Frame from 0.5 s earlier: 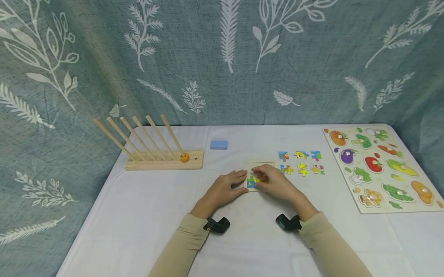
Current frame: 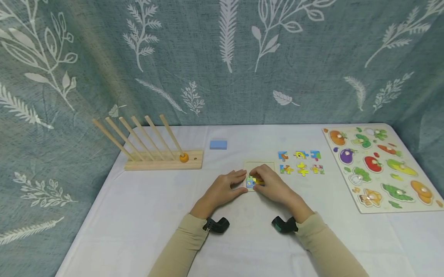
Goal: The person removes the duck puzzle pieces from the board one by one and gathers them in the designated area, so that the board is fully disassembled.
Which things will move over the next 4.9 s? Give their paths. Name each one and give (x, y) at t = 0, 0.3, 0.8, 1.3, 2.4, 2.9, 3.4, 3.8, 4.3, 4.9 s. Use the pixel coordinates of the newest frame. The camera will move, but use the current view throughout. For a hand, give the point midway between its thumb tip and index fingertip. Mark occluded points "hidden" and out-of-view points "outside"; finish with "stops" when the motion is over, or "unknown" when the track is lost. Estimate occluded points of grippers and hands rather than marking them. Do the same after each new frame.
blue and green duck puzzle corner piece: (251, 182) (251, 181) (258, 180) (284, 181) stops
yellow and blue duck puzzle edge piece: (259, 182) (259, 182) (259, 182) (259, 182) (259, 182) (259, 182) (261, 183) (261, 183) (261, 183) (273, 181)
right hand: (242, 179) (241, 179) (248, 176) (274, 177) (276, 178) (263, 178) (250, 180) (249, 183) (250, 181) (262, 178)

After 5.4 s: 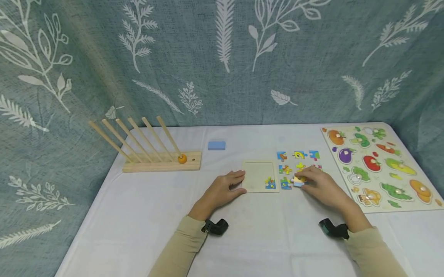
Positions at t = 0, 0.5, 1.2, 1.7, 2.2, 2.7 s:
yellow and blue duck puzzle edge piece: (298, 182) (304, 183) stops
right hand: (286, 179) (292, 181) (288, 180) (269, 179) (258, 182) (259, 182)

